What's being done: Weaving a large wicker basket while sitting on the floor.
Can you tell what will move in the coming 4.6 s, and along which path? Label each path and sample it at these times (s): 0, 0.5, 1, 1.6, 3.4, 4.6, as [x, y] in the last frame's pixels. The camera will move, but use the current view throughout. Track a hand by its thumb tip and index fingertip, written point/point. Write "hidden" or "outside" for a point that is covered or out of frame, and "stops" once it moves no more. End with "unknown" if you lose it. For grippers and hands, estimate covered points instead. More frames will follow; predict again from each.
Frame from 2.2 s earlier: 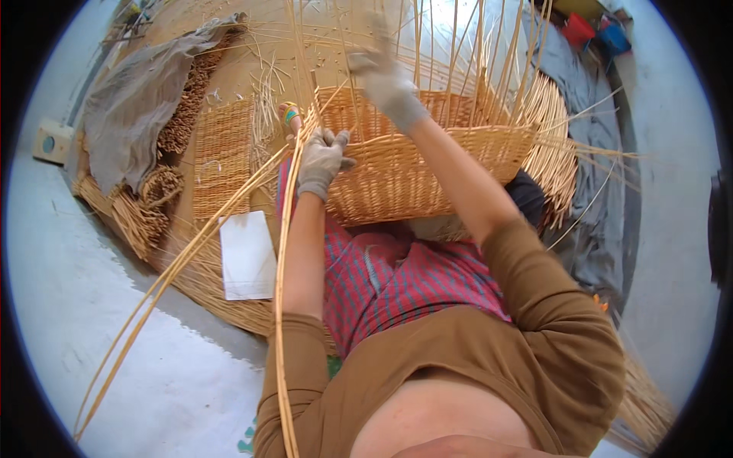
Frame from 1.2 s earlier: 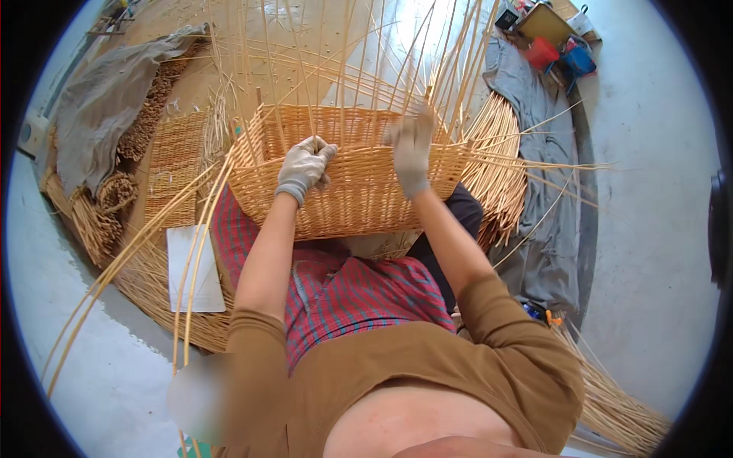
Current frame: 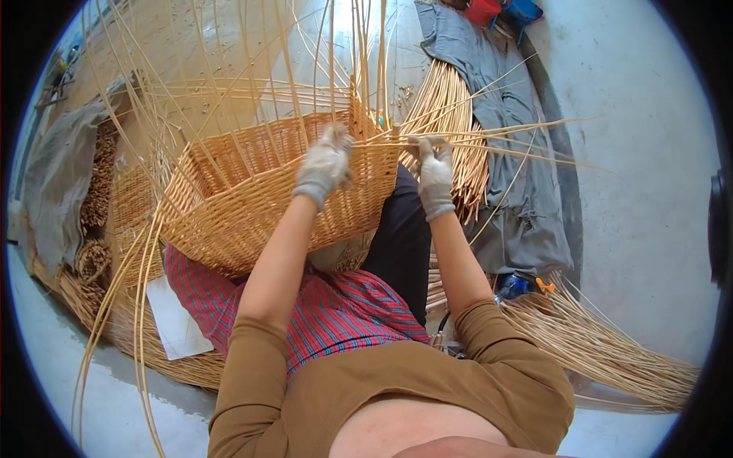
left hand: [343, 139]/[336, 134] [361, 136]/[351, 129] [162, 241]/[155, 235] [173, 196]/[166, 183] [186, 201]/[184, 182] [239, 174]/[242, 188]
right hand: [424, 134]/[427, 127] [420, 152]/[427, 140] [252, 260]/[238, 251] [171, 246]/[174, 239] [159, 127]/[149, 108] [227, 115]/[219, 89]

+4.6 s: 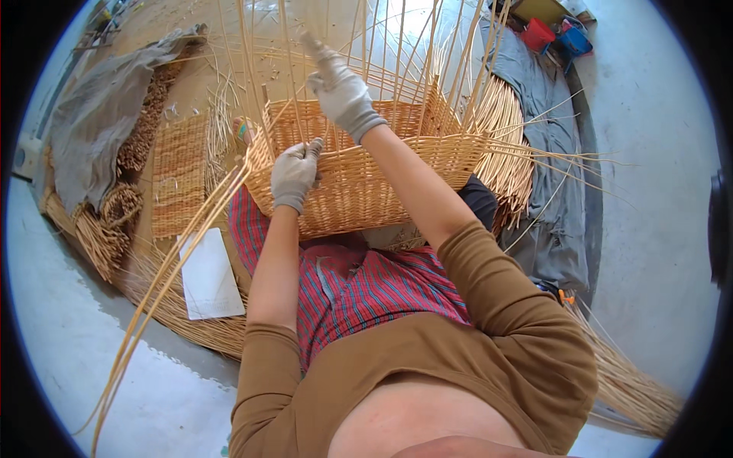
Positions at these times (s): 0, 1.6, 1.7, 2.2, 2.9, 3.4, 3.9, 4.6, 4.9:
large wicker basket: [364, 168] [366, 164] [377, 161] [402, 161] [348, 165] [347, 166] [348, 168] [355, 160] [358, 166]
left hand: [318, 145]/[317, 159] [439, 147]/[457, 125] [444, 151]/[464, 127] [426, 131]/[427, 123] [265, 212]/[255, 197] [240, 209]/[238, 198] [272, 210]/[259, 187] [293, 153]/[289, 140] [346, 144]/[343, 151]
right hand: [325, 85]/[323, 58] [526, 110]/[519, 101] [526, 121]/[524, 111] [463, 131]/[485, 99] [440, 124]/[438, 112] [236, 284]/[204, 286] [325, 108]/[331, 105] [386, 149]/[383, 140] [386, 117]/[388, 105]

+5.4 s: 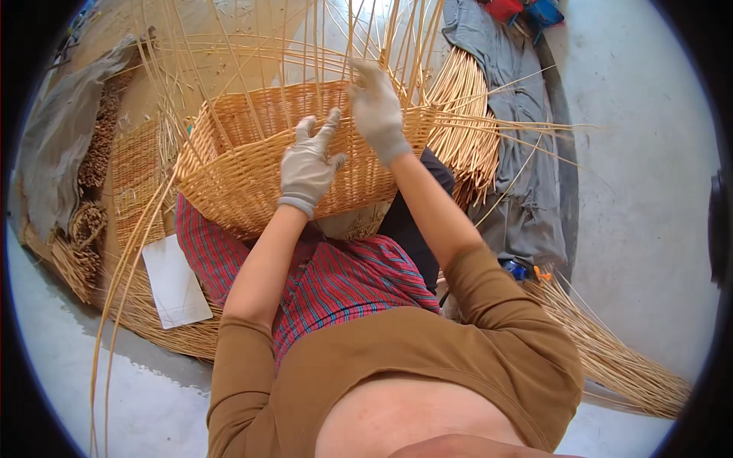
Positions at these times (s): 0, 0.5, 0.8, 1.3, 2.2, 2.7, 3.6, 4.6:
large wicker basket: [300, 158] [314, 152] [314, 148] [292, 159] [280, 159] [276, 156] [307, 156] [306, 151]
left hand: [327, 140]/[326, 108] [382, 137]/[396, 100] [380, 131]/[399, 101] [168, 198]/[169, 196] [213, 168]/[200, 162] [203, 155]/[183, 147] [246, 161]/[245, 136] [279, 116]/[274, 110]
right hand: [362, 87]/[365, 66] [422, 65]/[427, 48] [492, 132]/[496, 117] [227, 265]/[209, 258] [266, 125]/[265, 123] [295, 149]/[287, 139] [272, 156]/[262, 136] [376, 132]/[376, 128]

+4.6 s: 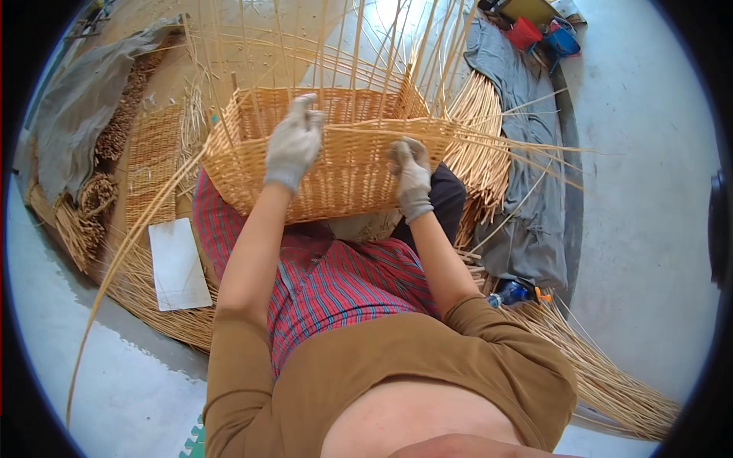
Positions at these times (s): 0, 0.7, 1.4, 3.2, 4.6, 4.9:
left hand: [308, 116]/[304, 110] [373, 147]/[394, 114] [413, 144]/[433, 121] [232, 179]/[222, 160] [361, 141]/[380, 116] [401, 145]/[428, 117]
right hand: [396, 142]/[396, 139] [409, 88]/[414, 76] [456, 120]/[460, 111] [327, 115]/[316, 123] [405, 72]/[410, 52] [445, 101]/[451, 89]

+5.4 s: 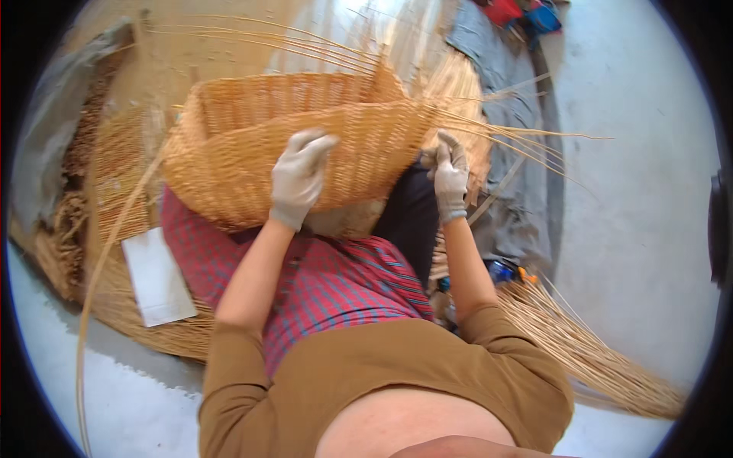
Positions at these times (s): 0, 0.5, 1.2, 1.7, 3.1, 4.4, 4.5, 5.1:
left hand: [326, 150]/[334, 133] [178, 191]/[173, 182] [190, 182]/[189, 159] [200, 170]/[187, 137] [254, 122]/[254, 120] [365, 126]/[377, 106] [363, 131]/[372, 112] [188, 178]/[171, 165]
right hand: [443, 145]/[439, 137] [169, 293]/[147, 285] [169, 227]/[169, 218] [191, 307]/[185, 291] [335, 124]/[340, 116] [427, 129]/[433, 117] [417, 132]/[422, 118] [153, 276]/[153, 269]

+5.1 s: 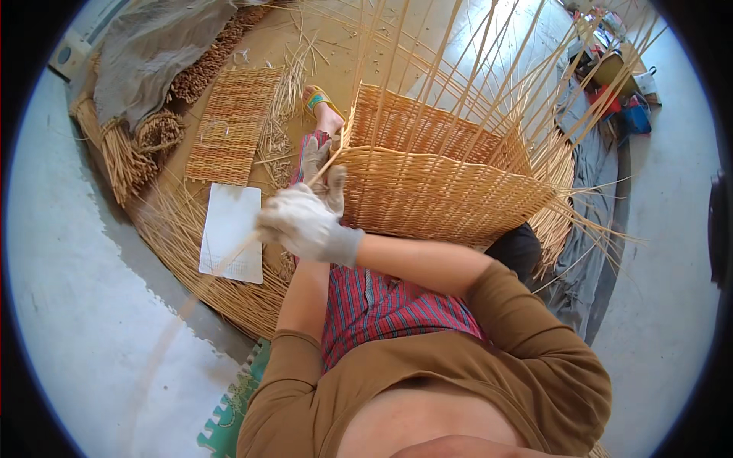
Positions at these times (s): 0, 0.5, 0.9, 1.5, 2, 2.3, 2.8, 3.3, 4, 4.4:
large wicker basket: [435, 172] [426, 167] [431, 170] [446, 176] [452, 181] [446, 176] [445, 176] [462, 181] [451, 137] [443, 124]
flat metal bar: hidden hidden hidden hidden hidden hidden hidden hidden [448, 334] [438, 311]
left hand: [338, 160]/[318, 139] [324, 118]/[331, 119] [332, 129]/[336, 130] [355, 152]/[353, 134] [387, 134]/[373, 148] [398, 151]/[403, 130] [453, 176]/[483, 154] [454, 174]/[487, 152] [404, 164]/[419, 125] [394, 150]/[414, 114]
right hand: [264, 235]/[267, 227] [264, 78]/[252, 75] [307, 72]/[298, 61] [444, 167]/[444, 159] [449, 74]/[450, 45] [481, 162]/[492, 146] [516, 181]/[526, 168] [549, 232]/[557, 221] [445, 311]/[445, 308] [455, 299]/[454, 300]

